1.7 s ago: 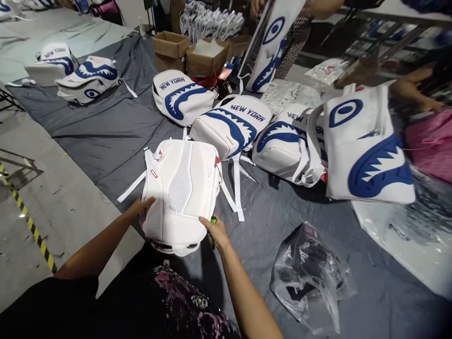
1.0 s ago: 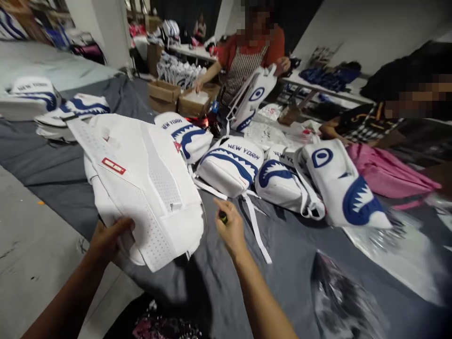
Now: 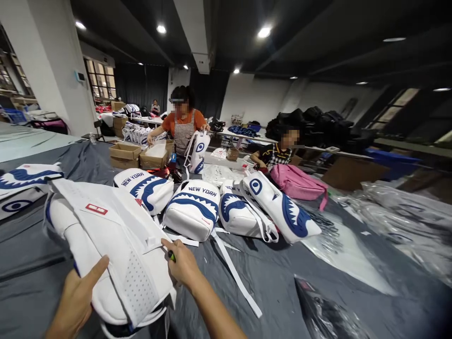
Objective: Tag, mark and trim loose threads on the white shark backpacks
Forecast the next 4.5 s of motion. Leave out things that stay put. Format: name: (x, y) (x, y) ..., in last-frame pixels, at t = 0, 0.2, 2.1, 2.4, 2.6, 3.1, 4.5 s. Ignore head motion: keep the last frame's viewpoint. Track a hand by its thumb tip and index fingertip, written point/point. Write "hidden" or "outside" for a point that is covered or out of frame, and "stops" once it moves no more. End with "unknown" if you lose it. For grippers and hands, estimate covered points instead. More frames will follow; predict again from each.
white shark backpack: (112, 250) (111, 245) (77, 232) (89, 227) (85, 239) (88, 231) hidden
small green thread snips: (172, 255) (175, 252) (98, 276) (95, 262) (81, 268) (65, 265) hidden
left hand: (113, 252)/(107, 243) (125, 248)/(115, 240) (27, 211)/(39, 214) (19, 213)/(32, 218) (12, 253)/(15, 254) (8, 270)/(5, 264) (89, 192)/(90, 187)
right hand: (173, 259)/(161, 239) (178, 253)/(166, 234) (100, 245)/(96, 256) (90, 240)/(96, 245) (74, 244)/(89, 247) (64, 244)/(75, 245) unknown

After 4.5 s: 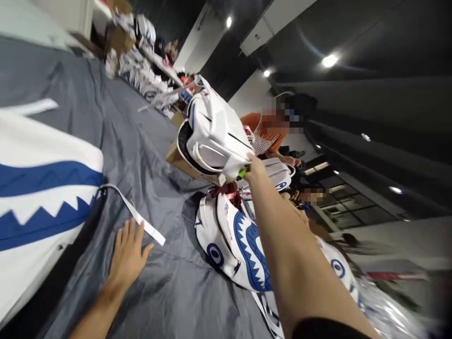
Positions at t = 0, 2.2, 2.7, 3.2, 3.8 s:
small green thread snips: hidden (202, 183) (222, 257) outside hidden
left hand: (153, 241)/(145, 221) (146, 239)/(145, 224) (149, 238)/(144, 223) outside unknown

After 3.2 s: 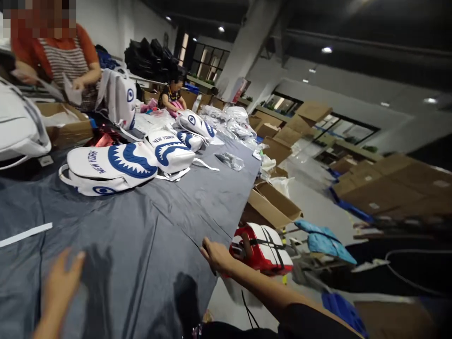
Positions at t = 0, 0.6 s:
small green thread snips: (165, 230) (274, 272)
left hand: (102, 257)/(97, 250) (274, 277)/(266, 274)
right hand: (199, 250)/(201, 248) (285, 268)/(274, 260)

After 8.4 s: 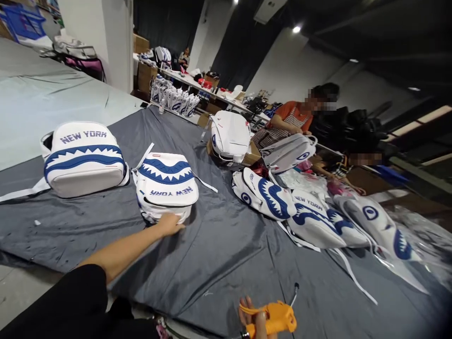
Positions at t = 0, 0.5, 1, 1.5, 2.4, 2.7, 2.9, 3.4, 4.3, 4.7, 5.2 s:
white shark backpack: (166, 186) (200, 220) (178, 243) (176, 255) (177, 249) (177, 250) (175, 246) (176, 245) (186, 244) stops
orange air blow gun: (277, 317) (283, 302) (239, 263) (211, 252) (189, 252) (202, 242) (233, 238) (245, 289) (237, 293) outside outside
left hand: (188, 227)/(181, 226) (135, 198)/(137, 211) (154, 250)/(146, 228) (138, 248)/(143, 261) (136, 246)/(143, 257) (137, 245)/(141, 257) (146, 252)/(142, 250) (178, 312)/(180, 289) (183, 278)/(186, 273) (142, 254)/(145, 252) (147, 246)/(151, 257)
right hand: (265, 309)/(270, 301) (291, 307)/(265, 293) (245, 280)/(239, 280) (218, 247)/(223, 257) (190, 254)/(197, 266) (202, 250)/(208, 255) (227, 251)/(237, 261) (246, 298)/(254, 314) (236, 294)/(246, 311) outside outside

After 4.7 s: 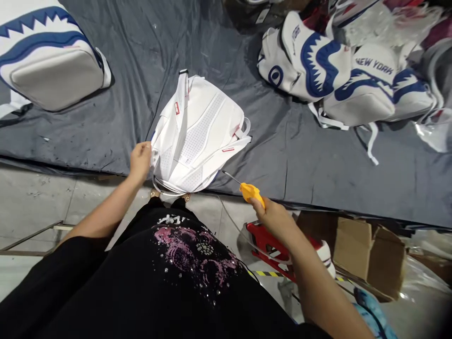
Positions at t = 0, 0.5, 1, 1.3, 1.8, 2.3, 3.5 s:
orange air blow gun: (250, 193) (219, 209) (208, 193) (207, 189) (212, 187) (216, 195) (192, 217)
left hand: (155, 146)/(157, 146) (159, 142)/(166, 150) (165, 139)/(171, 148) (163, 138)/(175, 150) (161, 140)/(176, 152) (165, 139)/(180, 151) (195, 188)/(194, 162)
right hand: (250, 196)/(253, 207) (218, 214)/(218, 221) (203, 199)/(206, 202) (202, 191)/(206, 196) (210, 189)/(206, 195) (223, 195)/(207, 202) (191, 220)/(190, 224)

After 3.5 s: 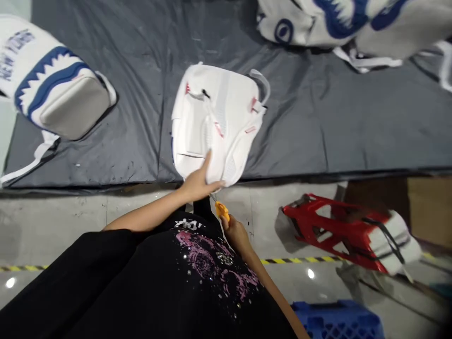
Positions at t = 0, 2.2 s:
orange air blow gun: (222, 212) (253, 190)
right hand: (222, 215)/(222, 220) (255, 196)/(248, 199)

